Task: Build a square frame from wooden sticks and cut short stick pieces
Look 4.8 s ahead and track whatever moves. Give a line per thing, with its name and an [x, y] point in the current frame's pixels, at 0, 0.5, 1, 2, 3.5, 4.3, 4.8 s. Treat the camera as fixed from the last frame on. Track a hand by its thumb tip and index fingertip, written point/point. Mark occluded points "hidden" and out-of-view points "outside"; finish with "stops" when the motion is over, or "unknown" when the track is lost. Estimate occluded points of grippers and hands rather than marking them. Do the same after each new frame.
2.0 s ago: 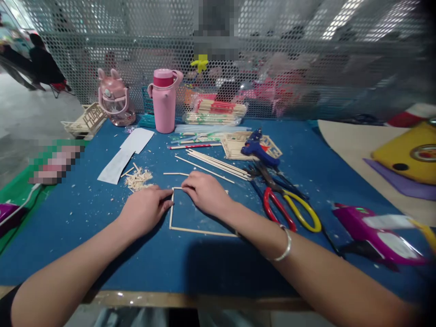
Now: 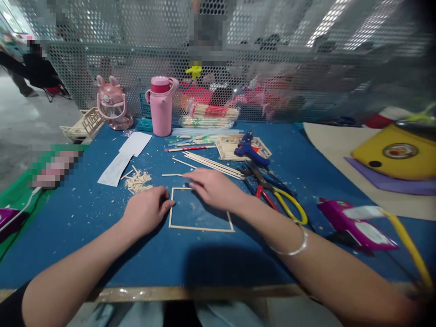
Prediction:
left hand: [172, 199]/[166, 201] [170, 218]/[174, 209] [171, 219]/[176, 208] [172, 225]/[173, 211] [169, 224]/[172, 205] [170, 222]/[168, 213] [169, 222]/[170, 212]
right hand: [192, 182]/[182, 180] [185, 226]/[182, 221] [183, 228]/[182, 230] [249, 166]/[259, 174] [182, 229]/[178, 231] [180, 229]/[176, 229] [180, 228]/[174, 230]

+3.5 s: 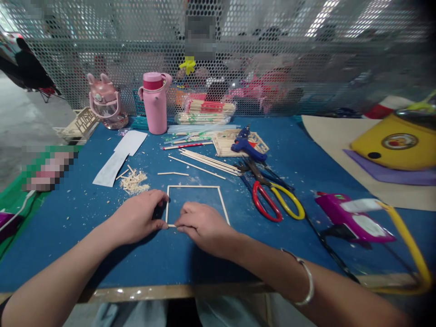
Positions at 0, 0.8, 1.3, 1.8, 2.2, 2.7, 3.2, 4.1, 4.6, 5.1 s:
left hand: [164, 223]/[168, 204] [166, 221]/[164, 212] [166, 221]/[166, 211] [165, 220]/[169, 195] [167, 221]/[170, 195] [167, 221]/[171, 196] [167, 220]/[170, 195] [165, 220]/[172, 197] [167, 220]/[171, 196] [167, 220]/[174, 198]

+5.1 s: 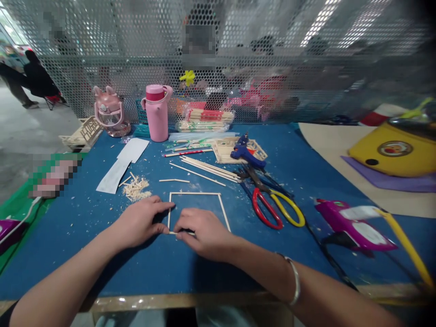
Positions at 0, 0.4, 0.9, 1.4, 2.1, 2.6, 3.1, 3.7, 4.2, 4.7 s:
left hand: [168, 227]/[175, 205] [168, 229]/[174, 205] [170, 217]/[173, 203] [169, 217]/[173, 204] [161, 187]/[161, 182] [165, 204]/[165, 204] [168, 208]/[164, 209] [169, 210]/[166, 204] [170, 210]/[172, 201] [170, 211]/[172, 202]
right hand: [178, 234]/[174, 235] [181, 230]/[174, 229] [176, 192]/[173, 195] [176, 193]/[173, 196] [209, 180]/[204, 187] [187, 186]/[176, 188] [180, 190]/[176, 195] [185, 185]/[177, 184] [180, 194]/[176, 196] [179, 195]/[176, 197]

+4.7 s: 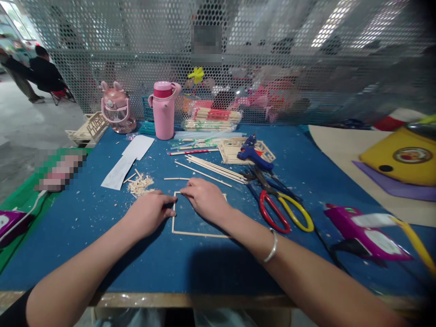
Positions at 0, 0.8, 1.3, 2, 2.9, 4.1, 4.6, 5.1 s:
left hand: [175, 210]/[177, 201] [173, 235]/[173, 232] [173, 232]/[176, 232] [175, 232]/[176, 231] [178, 235]/[179, 225] [223, 196]/[224, 199] [220, 195]/[222, 200] [221, 197]/[221, 201]
right hand: [184, 194]/[181, 196] [185, 239]/[182, 228] [184, 232]/[184, 236] [185, 233]/[183, 235] [232, 188]/[224, 191] [236, 211]/[237, 212] [234, 210]/[236, 212] [243, 209]/[238, 212]

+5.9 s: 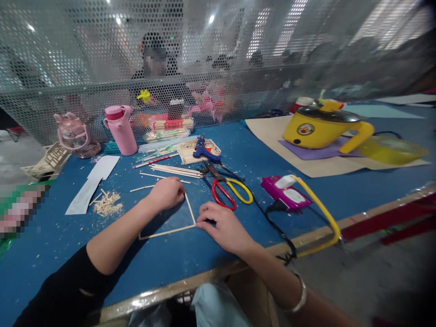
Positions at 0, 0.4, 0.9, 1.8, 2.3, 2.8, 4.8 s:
scissors with red and yellow handles: [224, 185] [224, 185] [224, 185] [224, 185] [224, 185] [220, 183] [252, 251]
left hand: [180, 193]/[184, 196] [180, 193]/[184, 196] [170, 186]/[176, 188] [140, 206]/[142, 199] [141, 204]/[142, 201] [142, 201]/[144, 198] [191, 227]/[199, 223]
right hand: [199, 221]/[197, 227] [198, 221]/[197, 227] [201, 222]/[199, 225] [142, 237]/[147, 236] [140, 238]/[144, 236] [224, 191]/[222, 180] [286, 262]/[239, 239]

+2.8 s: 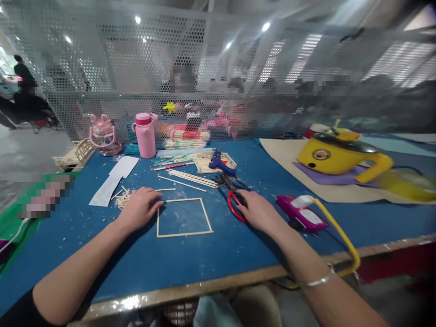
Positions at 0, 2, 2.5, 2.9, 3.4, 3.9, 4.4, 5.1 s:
scissors with red and yellow handles: [235, 195] [269, 267] [246, 224] [242, 222] [241, 222] [240, 220] [240, 217] [240, 214]
left hand: [162, 202]/[163, 199] [208, 233]/[215, 232] [193, 197]/[193, 197] [195, 198]/[196, 201] stops
right hand: [240, 204]/[238, 193] [305, 282]/[256, 253] [270, 237]/[241, 215] [264, 231]/[235, 212] [259, 231]/[233, 212] [260, 228]/[232, 211] [253, 224]/[234, 209] [246, 224]/[233, 206]

